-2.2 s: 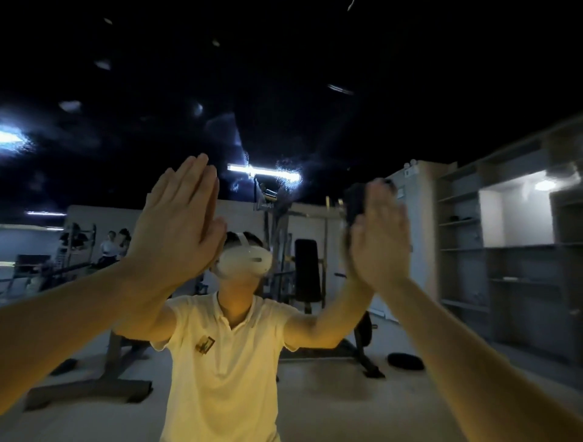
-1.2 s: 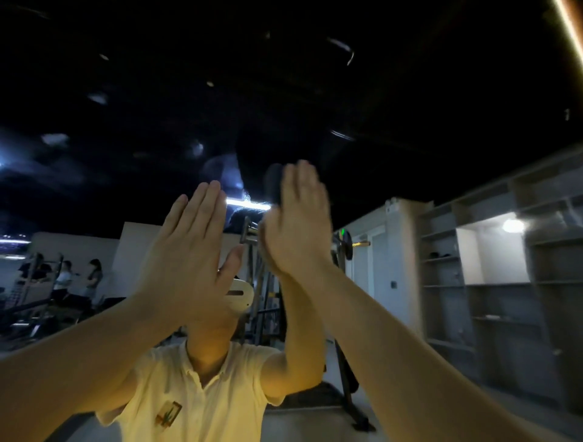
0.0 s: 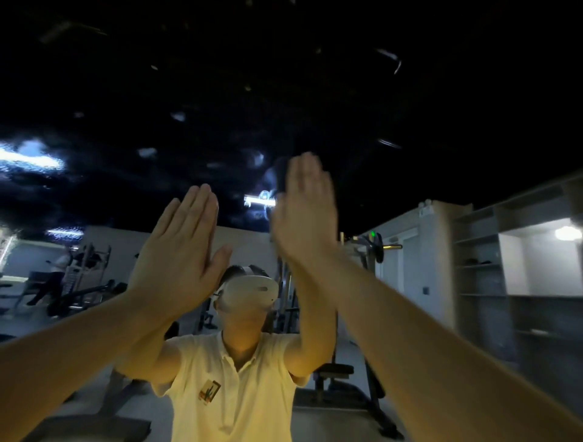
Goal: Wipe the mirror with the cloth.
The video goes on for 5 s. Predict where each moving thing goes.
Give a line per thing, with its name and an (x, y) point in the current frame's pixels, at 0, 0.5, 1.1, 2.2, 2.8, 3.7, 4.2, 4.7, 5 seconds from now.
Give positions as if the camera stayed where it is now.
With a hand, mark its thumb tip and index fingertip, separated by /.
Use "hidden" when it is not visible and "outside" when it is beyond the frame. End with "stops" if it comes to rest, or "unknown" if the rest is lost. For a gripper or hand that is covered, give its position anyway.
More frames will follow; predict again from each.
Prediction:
dark folded cloth: (285, 177) (256, 161) (230, 211) (290, 245) (342, 301) (309, 376) (408, 406) outside (291, 411)
left hand: (227, 241)/(209, 195) (230, 243)/(210, 197) (229, 247)/(208, 199) (214, 256)/(203, 211) (213, 341)/(191, 286) (218, 349)/(193, 293) (177, 428)/(173, 359) (159, 435)/(169, 364) outside/(170, 369)
right hand: (281, 193)/(301, 157) (254, 179)/(269, 141) (239, 235)/(244, 190) (282, 269)/(312, 230) (334, 323)/(363, 291) (298, 397)/(331, 352) (408, 426)/(433, 395) outside (285, 432)/(317, 401)

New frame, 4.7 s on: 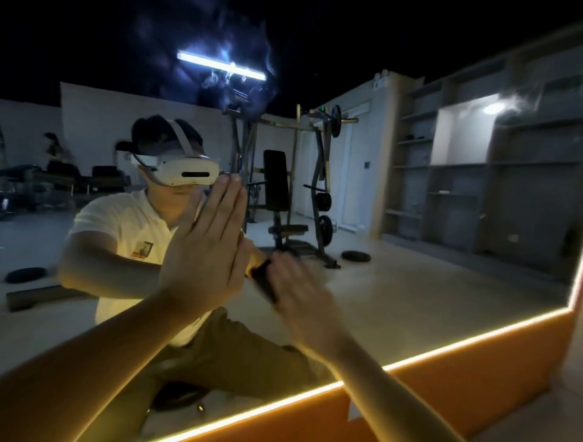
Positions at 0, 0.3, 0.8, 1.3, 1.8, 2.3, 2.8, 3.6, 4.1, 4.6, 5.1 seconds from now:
dark folded cloth: (265, 277) (330, 218) (324, 176) (201, 199) (179, 175) (223, 61) (272, 16) outside outside outside outside
left hand: (248, 233)/(237, 186) (251, 240)/(240, 188) (176, 194)/(154, 134) (177, 200)/(155, 137) (169, 209)/(155, 143) (78, 91)/outside (49, 5)/outside outside outside outside outside
right hand: (274, 297)/(273, 262) (330, 229)/(349, 210) (324, 187)/(350, 169) (213, 215)/(215, 173) (182, 200)/(186, 151) (214, 87)/(252, 47) (257, 34)/(303, 13) outside outside outside outside

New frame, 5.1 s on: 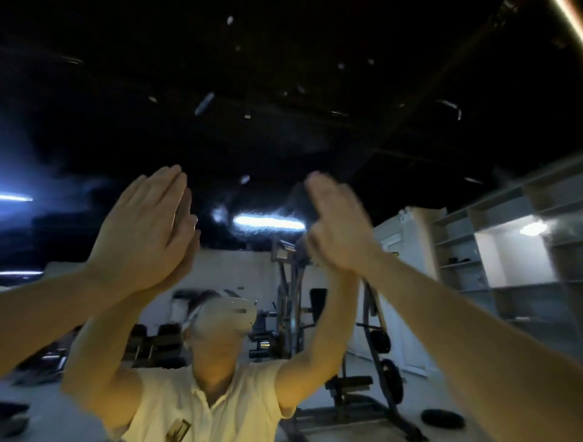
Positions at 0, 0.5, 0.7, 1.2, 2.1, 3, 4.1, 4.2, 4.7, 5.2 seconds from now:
dark folded cloth: (303, 200) (192, 257) (292, 178) (214, 305) (286, 227) (152, 434) (364, 410) (332, 418) outside outside
left hand: (191, 215)/(178, 176) (172, 236)/(171, 192) (172, 237)/(172, 195) (173, 238)/(173, 195) (160, 321)/(157, 267) (143, 375)/(148, 310) outside/(58, 440) outside/(60, 440) outside/(59, 441) outside
right hand: (316, 227)/(317, 178) (212, 285)/(195, 242) (302, 199)/(303, 162) (241, 323)/(208, 287) (275, 241)/(304, 213) outside/(160, 403) (366, 439)/(390, 389) outside/(357, 401) outside outside

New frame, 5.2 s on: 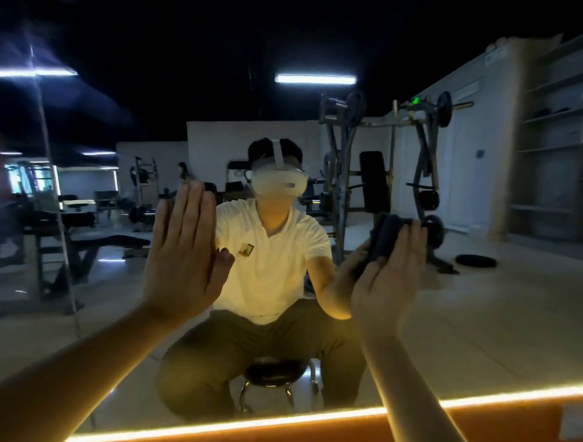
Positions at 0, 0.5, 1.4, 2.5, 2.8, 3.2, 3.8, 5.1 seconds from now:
dark folded cloth: (387, 238) (245, 271) (146, 292) (244, 150) (127, 152) (178, 40) outside outside
left hand: (226, 242)/(204, 192) (226, 243)/(202, 193) (109, 274)/(93, 220) (57, 161)/(4, 99) (49, 113)/outside (63, 110)/(2, 49) (62, 61)/outside (43, 8)/outside
right hand: (383, 257)/(405, 230) (253, 299)/(250, 255) (154, 322)/(156, 278) (229, 163)/(268, 138) (150, 178)/(127, 127) (170, 69)/(204, 30) (248, 8)/outside outside

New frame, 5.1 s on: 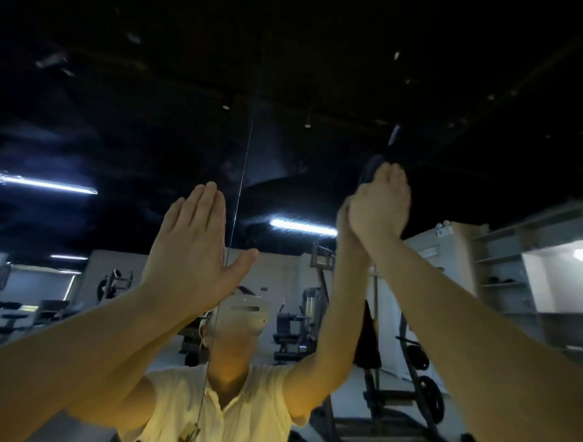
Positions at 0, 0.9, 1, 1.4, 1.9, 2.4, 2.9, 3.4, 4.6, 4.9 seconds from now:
dark folded cloth: (372, 170) (241, 157) (294, 143) (406, 167) (218, 277) (232, 155) (231, 153) outside (215, 352) outside
left hand: (255, 245)/(216, 189) (253, 216)/(214, 173) (252, 218)/(214, 173) (254, 216)/(216, 168) (206, 200)/(216, 168) (203, 196)/(203, 159) (182, 211)/(192, 171) (120, 327)/(132, 270) (121, 394)/(115, 314) outside/(24, 385)
right hand: (362, 188)/(385, 168) (259, 173)/(249, 135) (302, 157)/(306, 123) (397, 180)/(417, 169) (245, 311)/(214, 273) (248, 173)/(237, 134) (239, 168)/(239, 134) outside (201, 405)/(205, 347) outside

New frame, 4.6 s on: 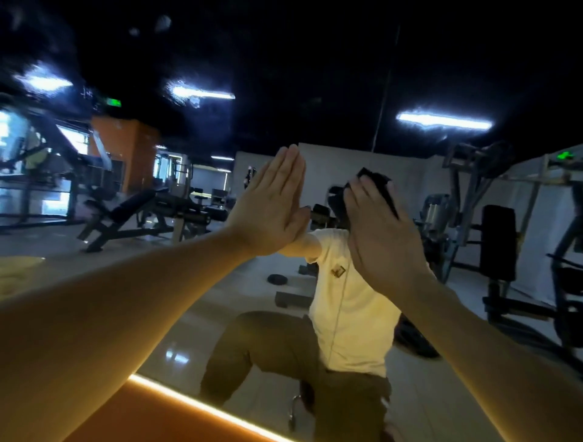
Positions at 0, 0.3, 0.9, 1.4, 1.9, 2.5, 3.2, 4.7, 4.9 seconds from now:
dark folded cloth: (367, 189) (270, 306) (262, 195) (318, 100) (350, 44) (270, 26) (248, 14) (185, 143) (237, 46)
left hand: (306, 204)/(296, 155) (252, 241)/(255, 192) (236, 185)/(235, 144) (242, 154)/(243, 120) (252, 116)/(246, 73) (242, 109)/(245, 75) (236, 64)/(226, 13) (155, 130)/(158, 94) (156, 131)/(157, 94)
right hand: (356, 222)/(359, 184) (275, 336)/(262, 300) (267, 225)/(259, 191) (307, 120)/(337, 85) (338, 59)/(375, 25) (275, 52)/(286, 3) (260, 31)/outside (207, 161)/(179, 139) (241, 57)/(244, 21)

